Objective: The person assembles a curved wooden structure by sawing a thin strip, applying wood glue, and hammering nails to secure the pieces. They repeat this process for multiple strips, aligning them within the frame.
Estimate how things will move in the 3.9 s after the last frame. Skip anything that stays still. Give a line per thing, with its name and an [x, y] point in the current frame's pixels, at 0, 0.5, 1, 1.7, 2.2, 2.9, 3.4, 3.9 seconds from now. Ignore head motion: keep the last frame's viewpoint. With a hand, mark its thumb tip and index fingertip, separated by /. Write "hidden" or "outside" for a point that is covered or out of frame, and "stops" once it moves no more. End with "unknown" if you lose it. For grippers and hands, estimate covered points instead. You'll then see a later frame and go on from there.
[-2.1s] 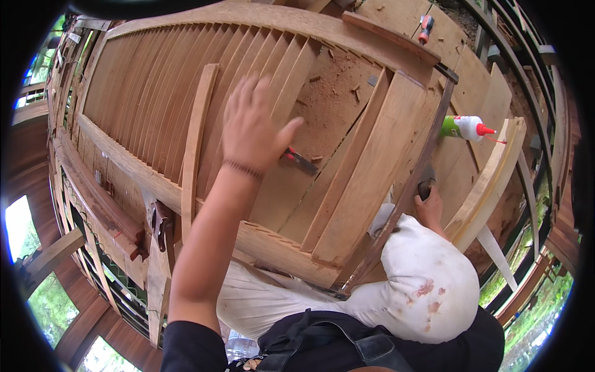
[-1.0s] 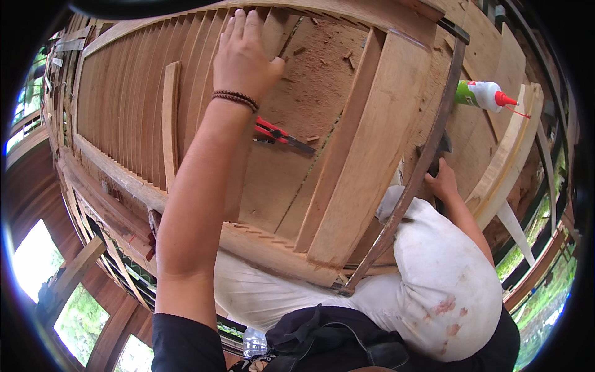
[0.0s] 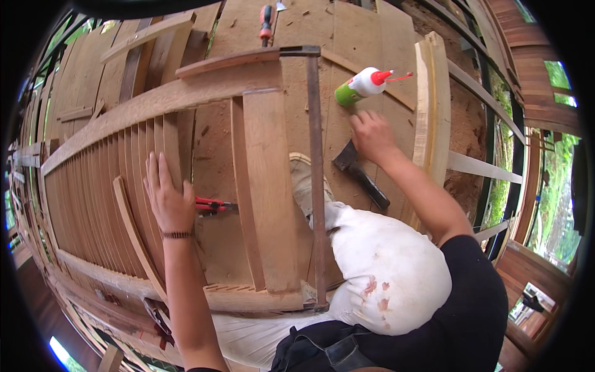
green and white glue bottle: [360, 86] [373, 81] [141, 70] [138, 100] [173, 128] [184, 151] [171, 168] [164, 179]
left hand: [180, 184]/[160, 154] [188, 237]/[173, 218] [258, 255]/[255, 260] [265, 267]/[255, 271] [265, 268]/[255, 271] [266, 268]/[256, 268] stops
right hand: [352, 135]/[355, 125] [385, 95]/[386, 78] [147, 84]/[141, 58] [149, 114]/[139, 82] [192, 132]/[160, 92] [217, 138]/[186, 117] [206, 148]/[177, 130] [205, 154]/[178, 137]

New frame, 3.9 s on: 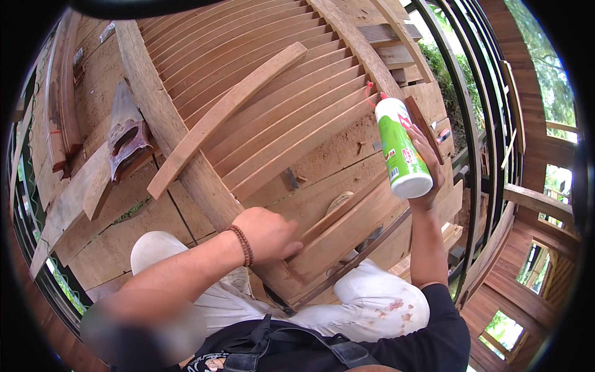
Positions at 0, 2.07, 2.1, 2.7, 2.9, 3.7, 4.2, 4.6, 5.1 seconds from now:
green and white glue bottle: [402, 145] [527, 239] [526, 243] [421, 240] [419, 235] [444, 235] stops
thin wooden slat: [218, 113] [218, 113] [218, 113] [218, 113] [218, 113] [228, 100] [236, 64] [249, 103] [248, 107]
left hand: [298, 247]/[282, 236] [295, 251]/[284, 234] [295, 251]/[284, 233] [295, 245]/[285, 227] [292, 244]/[283, 225] [251, 125]/[239, 105] [224, 93]/[211, 75] [262, 110]/[258, 108] [256, 116]/[253, 114]
right hand: [395, 158]/[415, 141] [488, 222]/[506, 207] [494, 225]/[510, 212] [405, 246]/[411, 235] [402, 238]/[407, 230] [398, 213]/[402, 205] [413, 204]/[416, 204] [394, 144]/[401, 119] [374, 123]/[378, 97]

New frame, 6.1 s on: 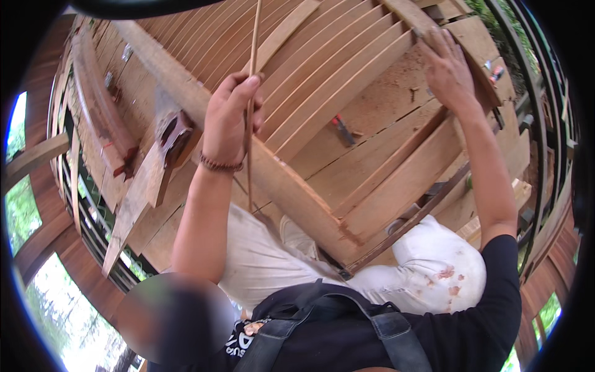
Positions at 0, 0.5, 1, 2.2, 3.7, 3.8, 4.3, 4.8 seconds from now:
thin wooden slat: [251, 93] [241, 110] [241, 109] [366, 100] [365, 105] [365, 104] [377, 93] [378, 87]
left hand: [249, 76]/[260, 78] [229, 65]/[246, 67] [229, 66]/[245, 67] [333, 142]/[332, 126] [337, 127]/[340, 122] [336, 127]/[339, 121] [331, 133]/[333, 120] [337, 126]/[341, 92]
right hand: [433, 61]/[425, 38] [329, 186]/[289, 155] [321, 179]/[287, 154] [404, 65]/[401, 67] [429, 60]/[424, 56] [427, 60]/[422, 57] [416, 65]/[408, 65] [406, 65]/[401, 65]

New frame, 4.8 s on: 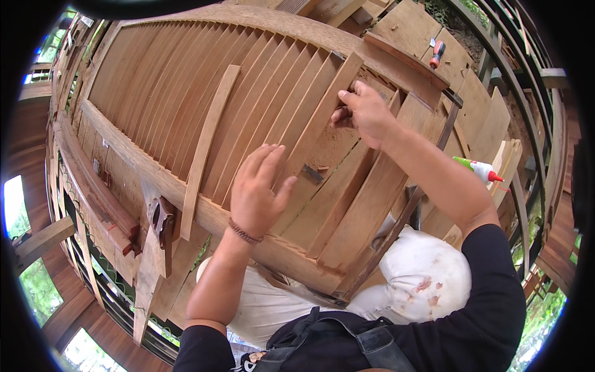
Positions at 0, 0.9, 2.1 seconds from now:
dark hatchet hammer: [415, 206] [415, 206] [485, 163]
thin wooden slat: [314, 127] [303, 138] [314, 127]
left hand: [288, 178]/[280, 147] [297, 184]/[287, 142] [302, 163]/[300, 122]
right hand: [339, 91]/[335, 93] [470, 168]/[467, 168] [468, 168]/[480, 158]

